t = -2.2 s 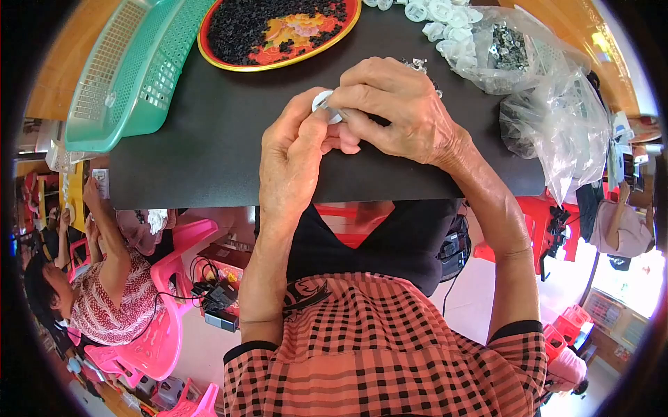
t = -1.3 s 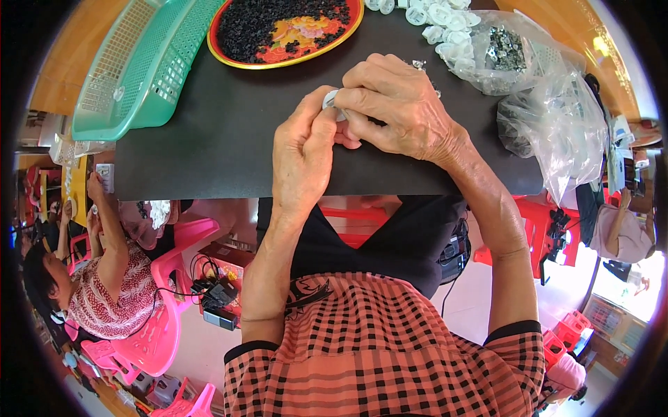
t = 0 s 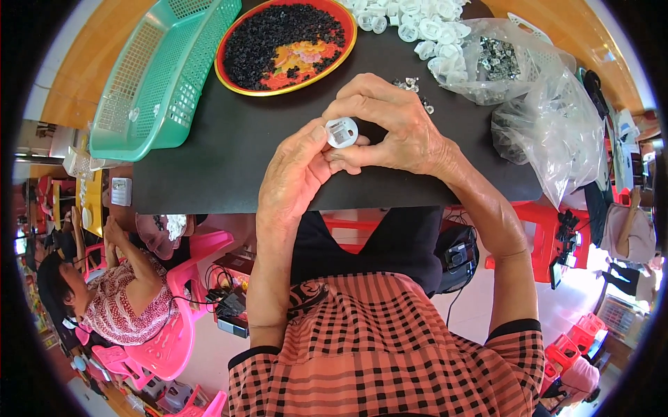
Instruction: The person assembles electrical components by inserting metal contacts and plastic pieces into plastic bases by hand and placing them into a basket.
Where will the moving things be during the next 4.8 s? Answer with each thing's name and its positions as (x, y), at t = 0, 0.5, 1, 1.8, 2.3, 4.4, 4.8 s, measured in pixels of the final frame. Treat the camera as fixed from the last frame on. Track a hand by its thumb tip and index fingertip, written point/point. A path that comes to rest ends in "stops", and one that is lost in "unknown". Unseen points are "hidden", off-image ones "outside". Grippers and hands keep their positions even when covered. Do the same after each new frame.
left hand: (316, 125)/(349, 121) (316, 129)/(343, 117) (323, 135)/(350, 125) (326, 137)/(349, 126) (327, 137)/(350, 126) (311, 122)/(344, 116) (313, 121)/(346, 122)
right hand: (344, 149)/(335, 118) (333, 70)/(322, 60) (306, 67)/(301, 65) (310, 53)/(310, 50) (310, 65)/(302, 64) (345, 113)/(355, 108) (343, 114)/(354, 110)

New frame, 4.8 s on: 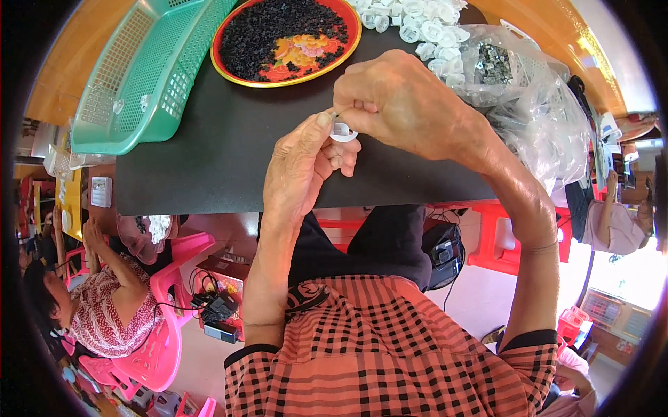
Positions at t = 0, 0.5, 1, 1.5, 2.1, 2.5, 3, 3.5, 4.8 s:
right hand: (352, 109)/(363, 105) (357, 112)/(367, 109) (352, 120)/(357, 114) (348, 113)/(349, 108) stops

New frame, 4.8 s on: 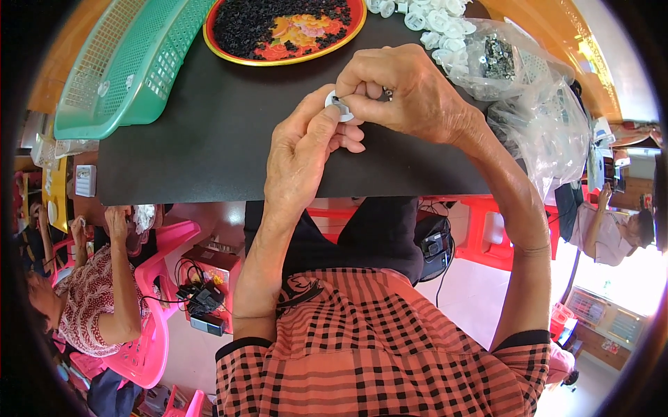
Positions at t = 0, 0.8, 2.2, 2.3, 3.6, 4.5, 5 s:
round white plastic base: (339, 106) (343, 105) (351, 109) stops
small black plastic piece: (336, 99) (342, 98) (348, 101) (349, 102) (359, 106) (360, 100) (354, 98)
left hand: (331, 104)/(350, 90) (340, 105)/(349, 87) (349, 112)/(352, 88) (350, 113)/(353, 89) (355, 113)/(360, 93) (357, 112)/(360, 91) (350, 110)/(357, 91)
right hand: (352, 99)/(355, 93) (356, 102)/(362, 94) (356, 96)/(366, 96) (357, 97)/(367, 96) (376, 112)/(384, 108) (375, 99)/(385, 100) (367, 96)/(372, 96)

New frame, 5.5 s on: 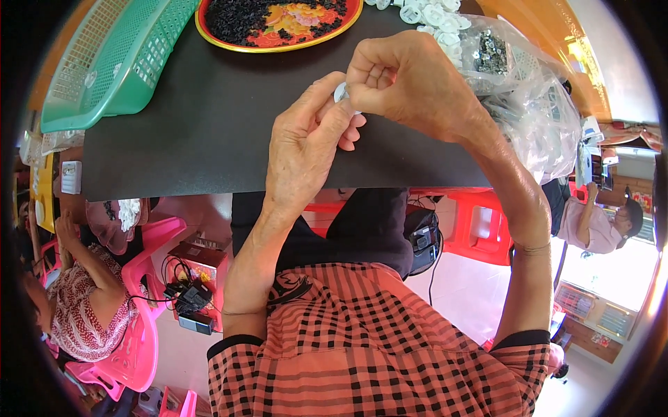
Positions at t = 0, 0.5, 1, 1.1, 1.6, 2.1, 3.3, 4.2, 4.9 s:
round white plastic base: (344, 97) (349, 96) (350, 100) (347, 100) (357, 109) (358, 110) (343, 101) (351, 113) (349, 110)
small black plastic piece: (350, 88) (351, 89) (351, 92) (349, 93) (360, 103) (361, 105) (344, 94) (353, 109) (351, 106)
left hand: (349, 101)/(347, 79) (349, 100)/(353, 79) (339, 96)/(353, 82) (338, 97)/(353, 83) (346, 106)/(359, 95) (349, 108)/(359, 105) (322, 91)/(343, 81) (331, 100)/(352, 93) (338, 100)/(349, 91)
right hand: (357, 96)/(366, 91) (365, 92)/(372, 89) (368, 91)/(361, 83) (371, 90)/(361, 86) (377, 129)/(369, 100) (367, 128)/(359, 97) (347, 115)/(357, 91) (353, 129)/(372, 105) (351, 125)/(364, 102)

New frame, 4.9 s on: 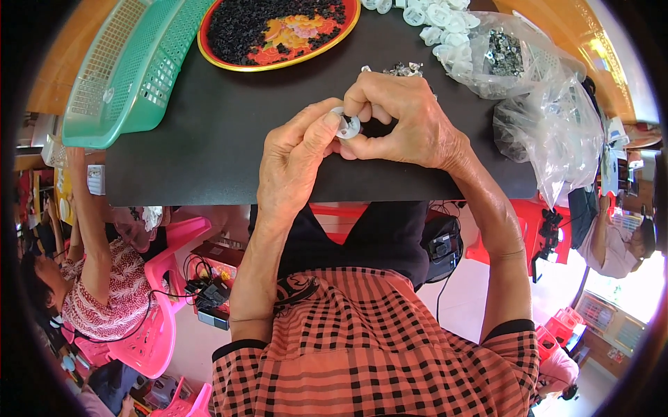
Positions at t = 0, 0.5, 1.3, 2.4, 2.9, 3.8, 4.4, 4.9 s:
round white plastic base: (345, 123) (340, 119) (331, 113) (333, 116) (333, 116) (329, 114) stops
small black plastic piece: (348, 119) (344, 117) (334, 110) hidden (337, 112) (331, 109) stops
right hand: (349, 138)/(359, 115) (349, 137)/(356, 113) (349, 129)/(335, 103) (352, 129)/(338, 112) (365, 110)/(350, 101) (351, 124)/(341, 110) (360, 110)/(348, 93) (359, 116)/(343, 105)

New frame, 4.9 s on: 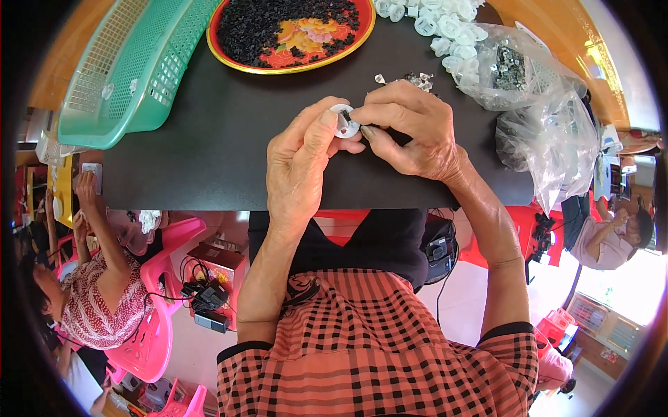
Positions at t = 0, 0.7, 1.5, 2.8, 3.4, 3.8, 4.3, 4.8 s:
round white plastic base: hidden hidden hidden hidden hidden (404, 13) (397, 27) (356, 112)
left hand: (327, 113)/(348, 104) (332, 116)/(348, 105) (329, 113)/(350, 104) (114, 56)/(123, 53) (231, 84)/(248, 74) (344, 140)/(355, 134) (347, 142)/(356, 134) (338, 119)/(344, 96)
right hand: (373, 124)/(360, 114) (359, 142)/(364, 115) (357, 144)/(362, 120) (386, 113)/(381, 96) (364, 116)/(363, 113) (423, 50)/(419, 40) (405, 25)/(397, 16) (360, 114)/(362, 110)

